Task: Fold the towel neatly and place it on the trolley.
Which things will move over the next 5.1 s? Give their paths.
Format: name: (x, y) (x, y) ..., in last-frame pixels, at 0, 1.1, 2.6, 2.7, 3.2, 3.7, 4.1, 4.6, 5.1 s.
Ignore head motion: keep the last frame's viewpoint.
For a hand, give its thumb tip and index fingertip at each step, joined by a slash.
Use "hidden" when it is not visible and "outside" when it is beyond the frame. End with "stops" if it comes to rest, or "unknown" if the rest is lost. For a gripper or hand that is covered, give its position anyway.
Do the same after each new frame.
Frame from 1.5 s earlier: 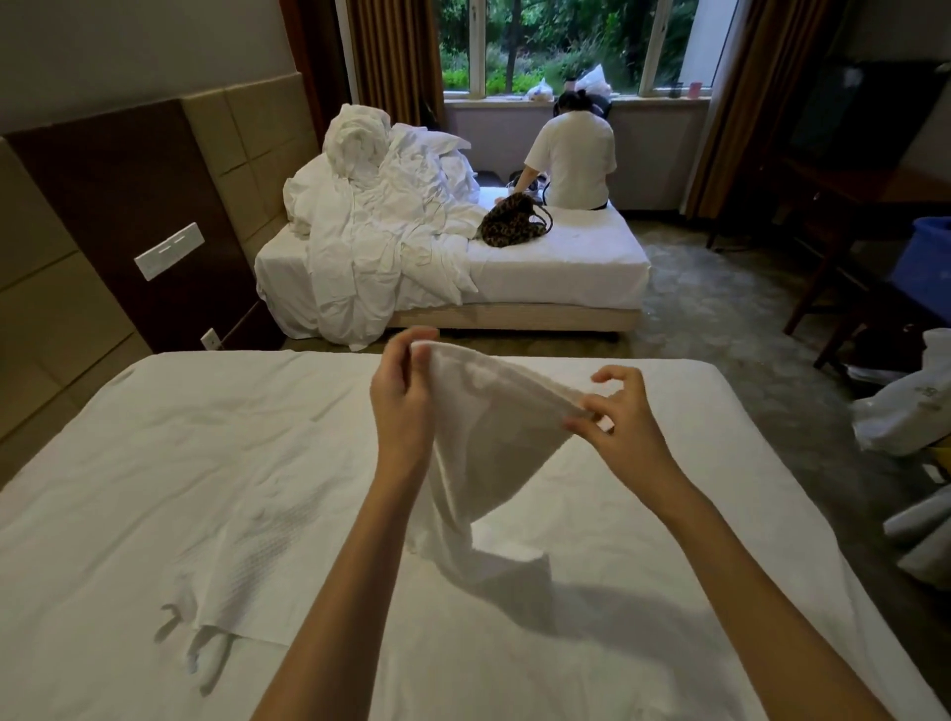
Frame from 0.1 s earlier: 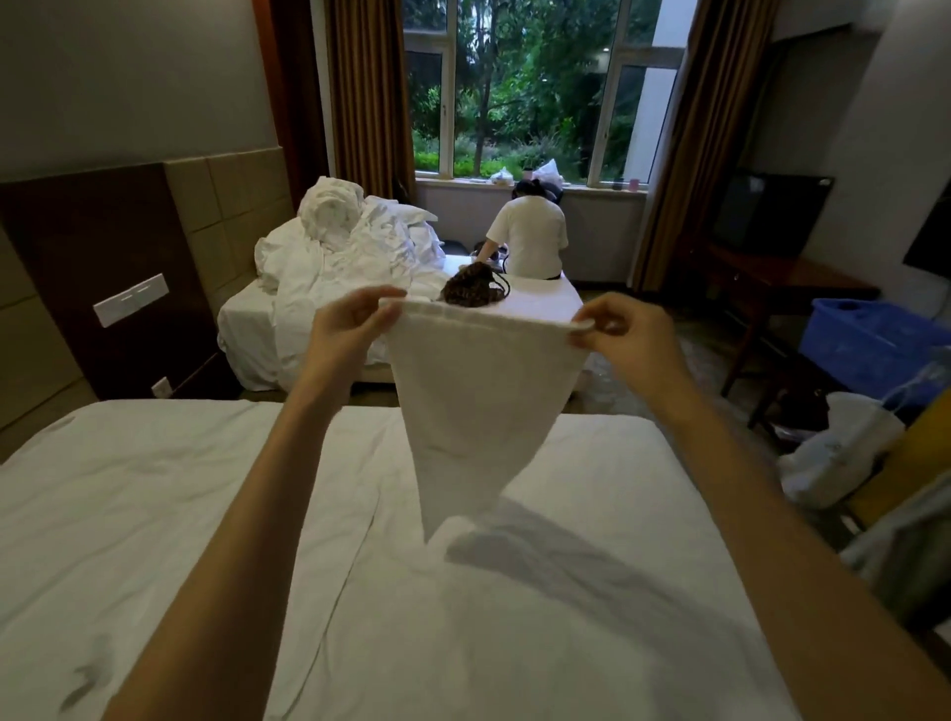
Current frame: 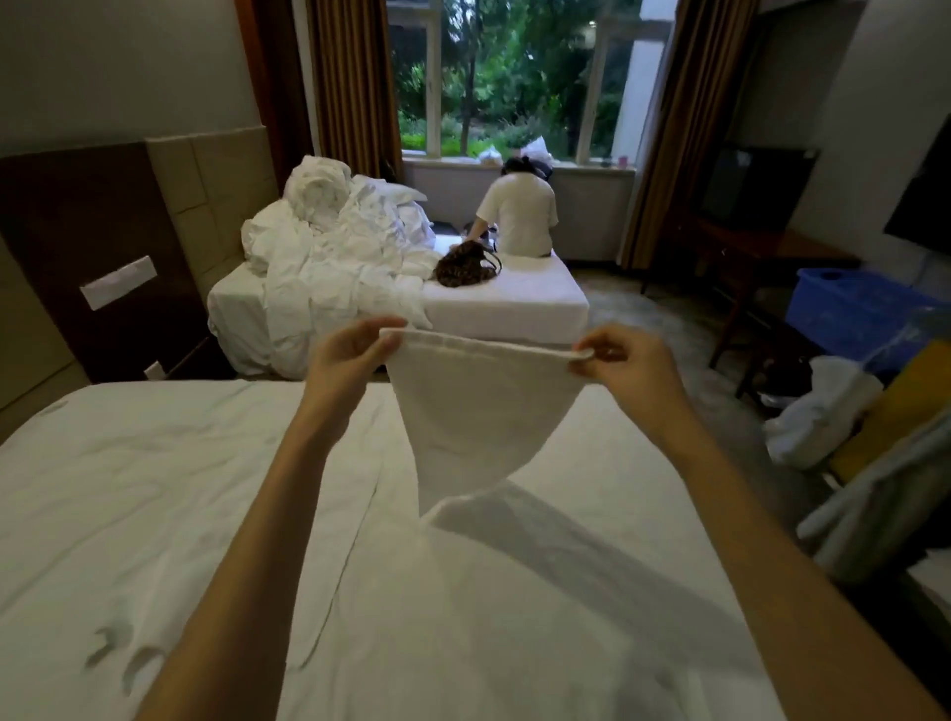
plain white towel: (478, 412) (462, 588) (467, 553) (466, 558) (511, 594) outside outside outside outside
left hand: (396, 333)/(405, 324) (420, 525)/(424, 522) (436, 548)/(417, 529) (436, 564)/(419, 551) (477, 597)/(459, 572) (689, 675)/(702, 649) (727, 696)/(728, 672) (487, 609)/(485, 596) (271, 679)/(276, 645)
right hand: (570, 369)/(574, 355) (505, 528)/(505, 518) (487, 551)/(495, 528) (485, 557)/(495, 530) (537, 597)/(549, 565) outside outside (558, 640)/(564, 640) (280, 684)/(293, 644)

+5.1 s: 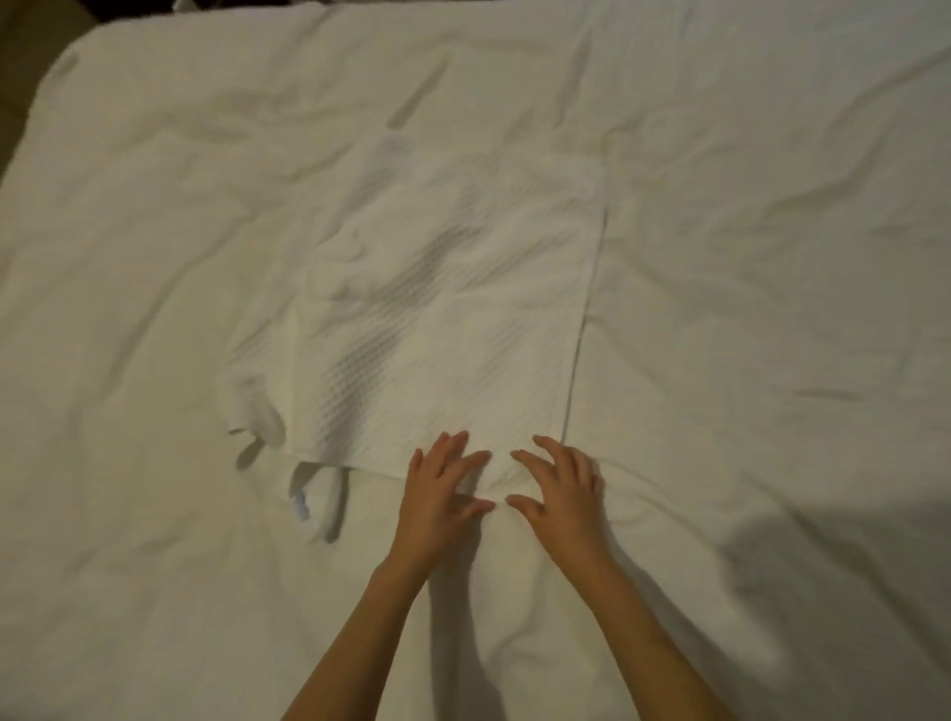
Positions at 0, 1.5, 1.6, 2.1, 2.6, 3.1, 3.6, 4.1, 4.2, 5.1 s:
white waffle-textured towel: (446, 312) hidden hidden hidden hidden outside hidden hidden hidden hidden

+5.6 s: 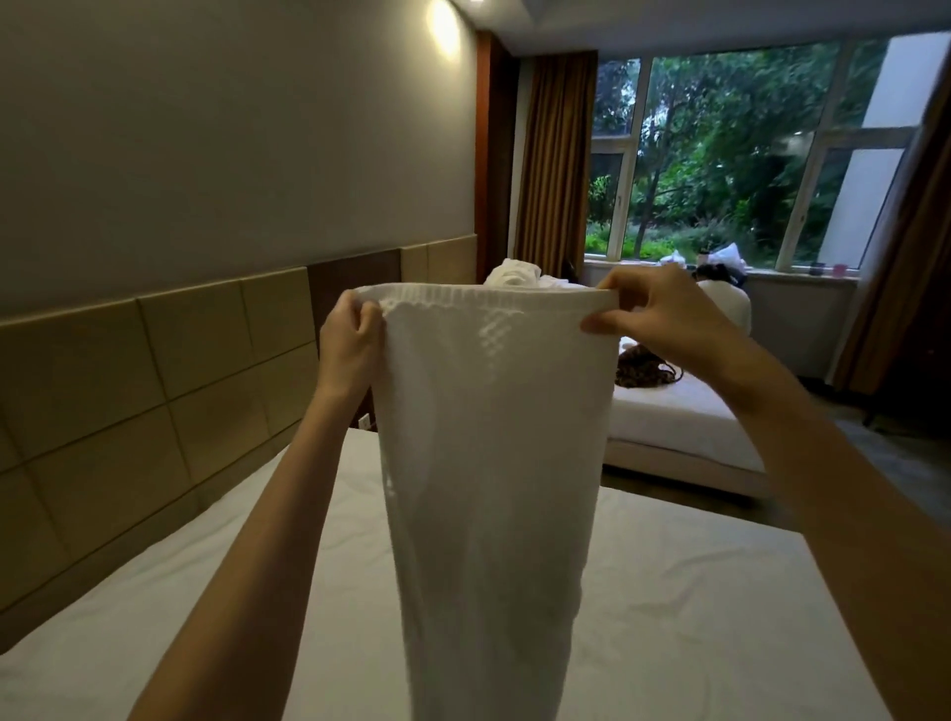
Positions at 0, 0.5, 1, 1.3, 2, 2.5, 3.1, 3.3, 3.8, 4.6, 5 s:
white waffle-textured towel: (490, 491) (500, 472) (529, 383) (515, 421) outside (510, 712) outside outside outside (527, 684) (525, 684)
left hand: (369, 303)/(382, 311) (418, 324)/(431, 313) (470, 264)/(492, 250) (437, 340)/(460, 326) outside (462, 591)/(480, 582) outside/(442, 714) outside outside (490, 652)/(480, 623) (494, 669)/(479, 637)
right hand: (577, 323)/(583, 311) (576, 325)/(582, 310) (622, 264)/(625, 260) (605, 362)/(606, 356) outside (577, 618)/(582, 612) outside outside outside (557, 672)/(584, 640) (555, 672)/(591, 650)

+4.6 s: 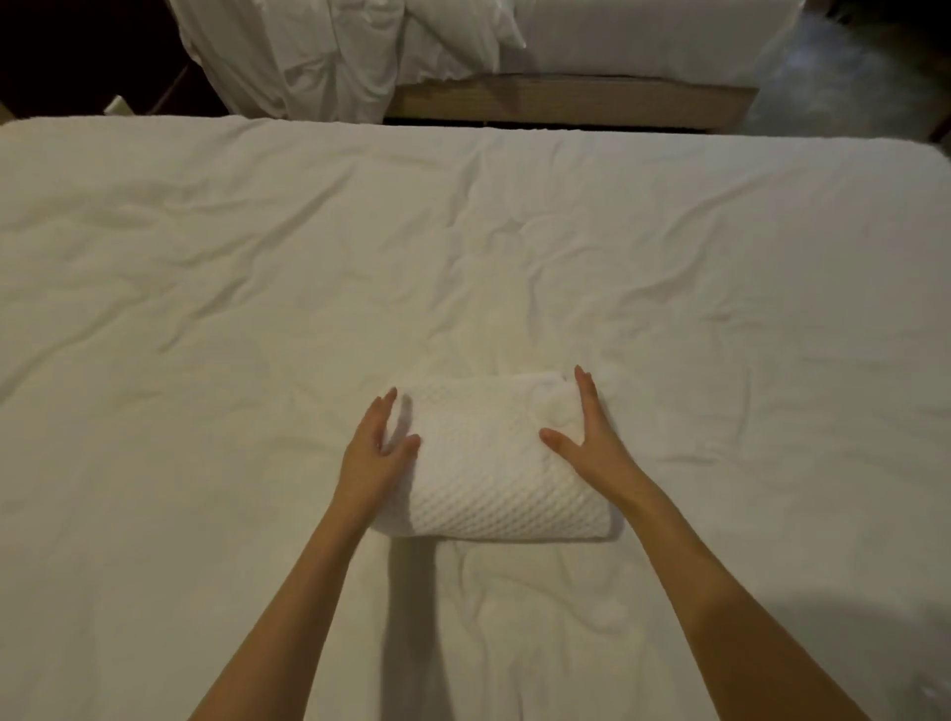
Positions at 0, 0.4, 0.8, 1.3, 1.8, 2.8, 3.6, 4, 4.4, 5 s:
white waffle-textured towel: (493, 458) (490, 461) (748, 593) outside outside hidden hidden hidden hidden hidden
left hand: (420, 432)/(393, 391) (433, 460)/(397, 413) (679, 559)/(628, 455) outside outside unknown
right hand: (539, 430)/(576, 369) (538, 431)/(588, 380) (832, 591)/(921, 548) outside outside unknown

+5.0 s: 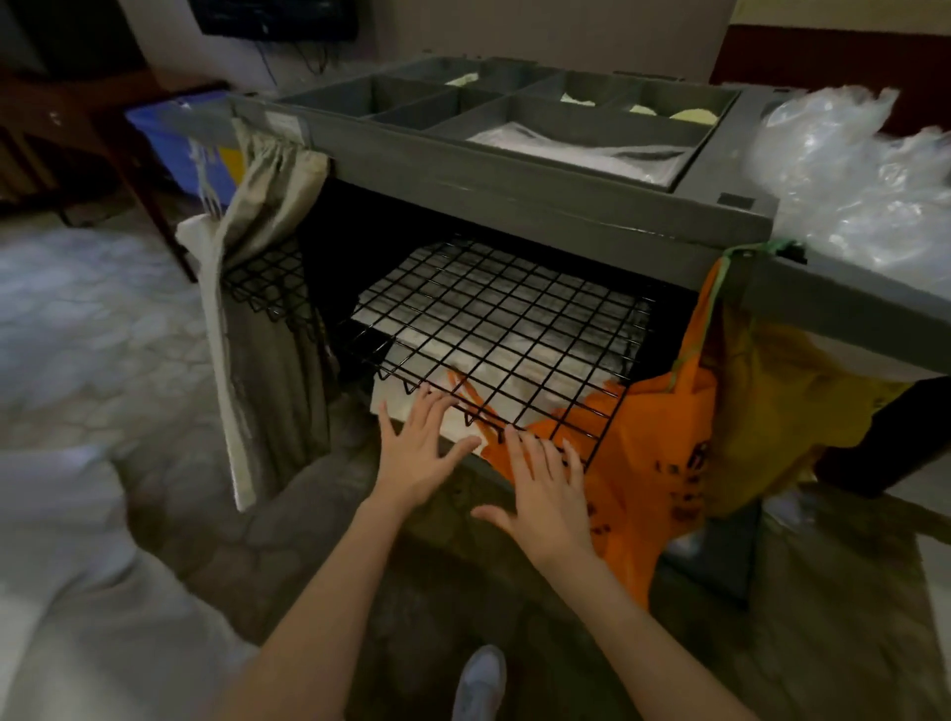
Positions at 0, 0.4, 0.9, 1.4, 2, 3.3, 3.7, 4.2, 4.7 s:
white waffle-textured towel: hidden hidden hidden outside outside (306, 263) (321, 271) stops
left hand: (477, 435)/(459, 395) (421, 493)/(399, 421) outside outside unknown
right hand: (466, 512)/(514, 436) (446, 562)/(489, 470) outside/(272, 705) outside outside (336, 271)/(357, 238) (310, 300)/(347, 261) (322, 298)/(351, 265) (191, 618)/(218, 511)

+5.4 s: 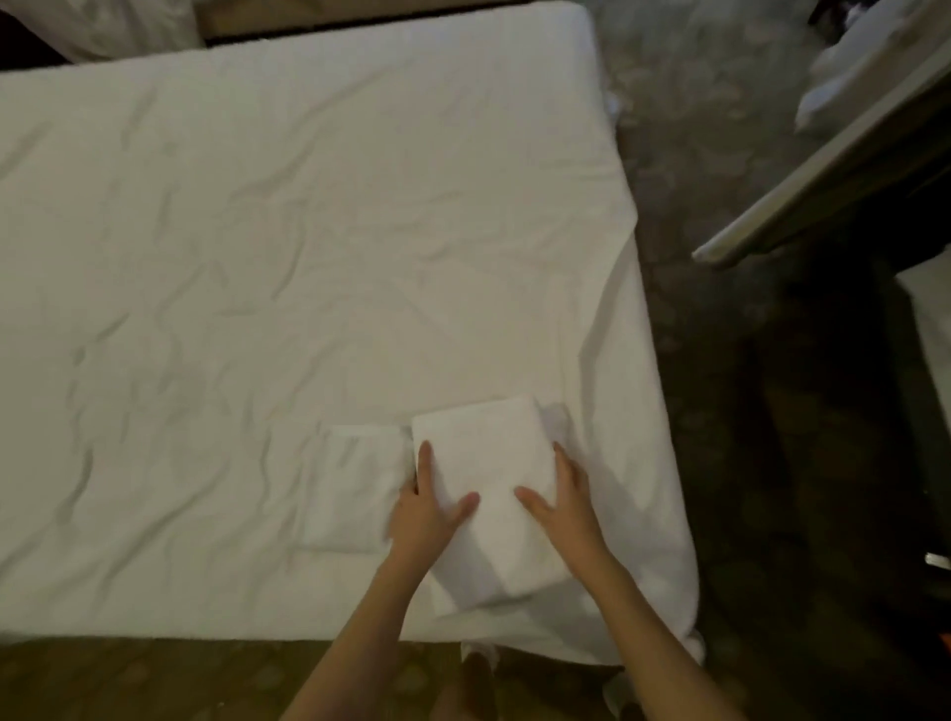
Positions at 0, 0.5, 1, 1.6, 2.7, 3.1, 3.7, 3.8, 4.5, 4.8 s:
plain white towel: (487, 498) (486, 510) (612, 555) outside outside outside outside outside outside outside
left hand: (474, 492)/(417, 443) (479, 507)/(415, 459) (612, 555)/(535, 488) outside outside outside outside outside outside outside
right hand: (510, 487)/(553, 444) (506, 498)/(550, 453) (643, 537)/(697, 492) outside outside outside outside outside outside outside

